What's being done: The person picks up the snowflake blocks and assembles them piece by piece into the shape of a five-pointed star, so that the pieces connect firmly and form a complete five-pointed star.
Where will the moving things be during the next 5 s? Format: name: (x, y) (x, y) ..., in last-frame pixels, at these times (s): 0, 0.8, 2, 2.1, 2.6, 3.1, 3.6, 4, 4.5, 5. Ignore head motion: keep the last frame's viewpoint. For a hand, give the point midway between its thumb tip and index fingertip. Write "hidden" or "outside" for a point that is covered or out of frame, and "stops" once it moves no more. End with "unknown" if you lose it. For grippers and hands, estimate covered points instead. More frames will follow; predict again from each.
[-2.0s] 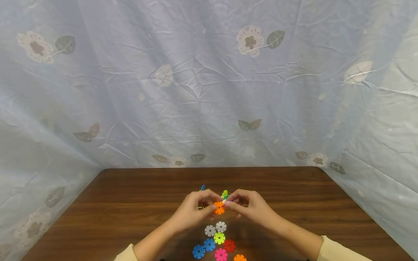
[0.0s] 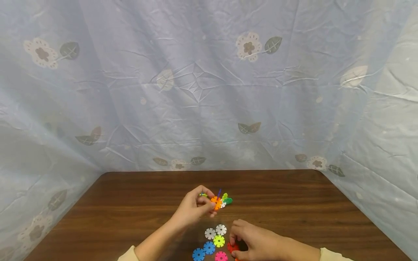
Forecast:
orange snowflake block: (216, 203) (218, 203) (219, 205) (219, 206) (221, 206) (223, 209) (223, 209) (222, 209) (220, 201) (214, 210)
dark blue snowflake block: (219, 194) (222, 194) (223, 195) (223, 196) (224, 197) (228, 200) (229, 201) (229, 201) (227, 194) (218, 202)
red snowflake block: (233, 248) (237, 247) (238, 247) (239, 248) (238, 232) (235, 206) (233, 207) (231, 207) (228, 201) (222, 207)
left hand: (214, 200) (216, 200) (217, 202) (217, 202) (218, 203) (221, 206) (222, 206) (222, 207) (222, 203) (216, 210)
right hand: (230, 248) (234, 246) (235, 248) (236, 248) (235, 232) (232, 208) (229, 210) (227, 211) (227, 202) (240, 238)

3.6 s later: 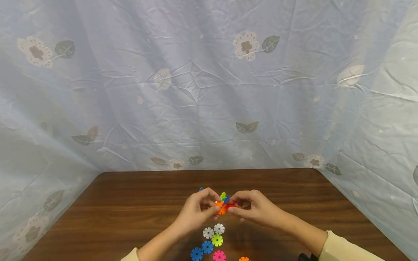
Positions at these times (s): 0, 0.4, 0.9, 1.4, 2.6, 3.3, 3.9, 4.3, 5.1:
orange snowflake block: (221, 208) (220, 209) (219, 200) (213, 209) (212, 216) stops
dark blue snowflake block: (227, 200) (227, 201) (225, 193) (217, 201) (216, 208) stops
red snowflake block: (231, 207) (229, 206) (226, 200) (220, 207) (219, 213) stops
white snowflake block: (208, 233) (208, 233) (208, 233) (208, 233) (209, 232) (212, 222) (221, 218) (220, 215) (220, 211)
orange snowflake block: (244, 259) (244, 259) (244, 259) (244, 259) (242, 249) (234, 225) (232, 219) (230, 217) (228, 213)
left hand: (220, 205) (220, 206) (220, 202) (214, 210) (209, 225) (211, 220) (220, 218) (221, 215) (220, 211)
right hand: (227, 209) (225, 211) (225, 201) (238, 237) (238, 250) (230, 226) (228, 220) (227, 218) (225, 213)

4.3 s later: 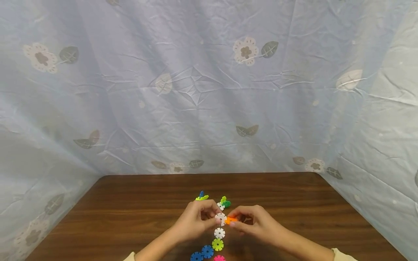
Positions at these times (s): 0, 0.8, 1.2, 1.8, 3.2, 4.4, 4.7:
white snowflake block: (220, 219) (220, 215) (212, 204) (215, 202) (220, 206) (208, 196) (205, 196)
orange snowflake block: (231, 220) (228, 216) (220, 201) (223, 198) (227, 201) (214, 190) (212, 191)
pink snowflake block: (219, 259) (219, 259) (219, 259) (220, 259) (232, 207) (216, 197) (213, 198)
left hand: (221, 219) (221, 215) (212, 205) (215, 204) (218, 205) (207, 197) (205, 195)
right hand: (227, 222) (225, 217) (222, 244) (217, 259) (228, 208) (221, 211) (216, 241)

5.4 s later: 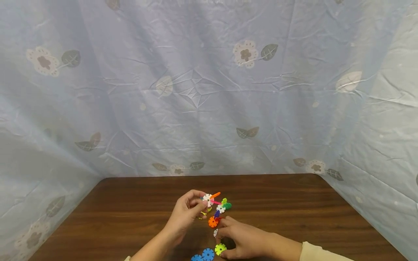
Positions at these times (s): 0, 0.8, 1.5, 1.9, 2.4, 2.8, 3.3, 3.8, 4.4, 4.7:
white snowflake block: (208, 200) (209, 201) (208, 200) (210, 202) (212, 205) (212, 205) (212, 205) (207, 199) (202, 196) (192, 193)
orange snowflake block: (216, 195) (217, 196) (215, 195) (215, 195) (218, 198) (219, 198) (219, 198) (216, 193) (210, 191) (200, 188)
pink snowflake block: (216, 202) (217, 204) (216, 202) (217, 201) (220, 204) (220, 204) (220, 205) (216, 200) (210, 197) (200, 194)
neon yellow snowflake block: (221, 249) (221, 253) (223, 233) (231, 201) (230, 202) (229, 203) (229, 204) (225, 200) (219, 199) (208, 197)
left hand: (207, 197) (208, 199) (208, 199) (209, 201) (212, 204) (212, 203) (211, 203) (216, 196) (213, 192) (204, 190)
right hand: (218, 249) (218, 252) (222, 231) (231, 201) (230, 201) (229, 202) (228, 204) (225, 199) (218, 200) (218, 199)

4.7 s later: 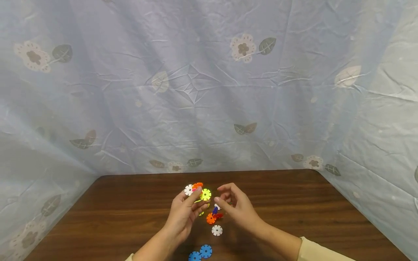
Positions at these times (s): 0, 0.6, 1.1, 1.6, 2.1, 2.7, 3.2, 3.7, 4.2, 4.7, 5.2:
orange snowflake block: (211, 218) (211, 218) (212, 215) (215, 215) (219, 214) (220, 214) (220, 212) (220, 207) (220, 209) (218, 209) (212, 208)
dark blue snowflake block: (215, 211) (215, 211) (208, 210) (211, 209) (215, 206) (214, 206) (214, 204) (213, 201) (213, 202) (212, 202) (207, 200)
red snowflake block: (219, 216) (219, 216) (213, 207) (216, 207) (221, 206) (219, 206) (220, 203) (219, 200) (218, 199) (217, 200) (213, 199)
white snowflake block: (189, 190) (183, 191) (181, 192) (183, 191) (185, 193) (190, 194) (191, 195) (190, 196) (190, 197) (189, 197) (185, 194)
orange snowflake block: (197, 186) (191, 187) (189, 189) (192, 188) (194, 189) (198, 189) (198, 189) (197, 189) (197, 190) (196, 191) (192, 187)
pink snowflake block: (197, 191) (190, 191) (188, 193) (192, 194) (194, 195) (198, 195) (199, 195) (198, 196) (198, 197) (197, 198) (194, 193)
neon yellow snowflake block: (206, 194) (198, 196) (196, 197) (199, 197) (202, 197) (207, 198) (208, 195) (206, 194) (206, 197) (206, 196) (202, 193)
left hand: (201, 187) (193, 187) (192, 188) (193, 188) (196, 190) (200, 190) (204, 194) (203, 194) (203, 194) (201, 193) (197, 190)
right hand: (216, 196) (211, 213) (207, 212) (210, 211) (215, 209) (213, 208) (214, 205) (214, 200) (214, 197) (212, 199) (210, 202)

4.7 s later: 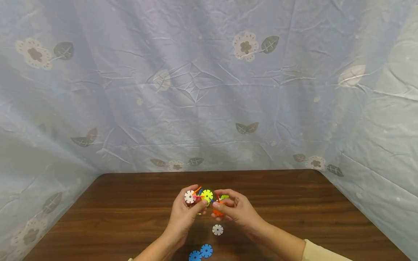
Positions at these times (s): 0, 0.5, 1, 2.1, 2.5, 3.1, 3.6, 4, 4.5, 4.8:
orange snowflake block: (219, 209) (214, 207) (212, 203) (202, 204) (199, 205) (201, 207) stops
dark blue snowflake block: (213, 202) (208, 199) (207, 195) (198, 195) (199, 196) (200, 197) (203, 199) stops
red snowflake block: (218, 199) (215, 198) (215, 195) hidden hidden (208, 200) (209, 202) stops
white snowflake block: (190, 196) (186, 193) (186, 189) (181, 181) (185, 179) (189, 179) (193, 181) (197, 180) stops
orange snowflake block: (197, 190) (193, 186) (192, 181) (188, 178) (193, 177) (197, 178) (201, 180) (204, 179) stops
pink snowflake block: (198, 197) (195, 192) (194, 188) (187, 183) (192, 182) (195, 184) (198, 185) (201, 185) stops
neon yellow snowflake block: (206, 196) (203, 192) (203, 188) (195, 186) (199, 187) (200, 188) (204, 190) (207, 190) stops
white snowflake block: (217, 230) (217, 230) (217, 230) (217, 230) (217, 230) (220, 235) (223, 203) (222, 200) stops
left hand: (202, 192) (198, 189) (202, 191) (205, 193) (205, 196) (206, 196) (207, 199) (209, 200) stops
right hand: (212, 198) (211, 202) (211, 199) (216, 206) (214, 224) (213, 226) (220, 197) (220, 194) (219, 196) (218, 197)

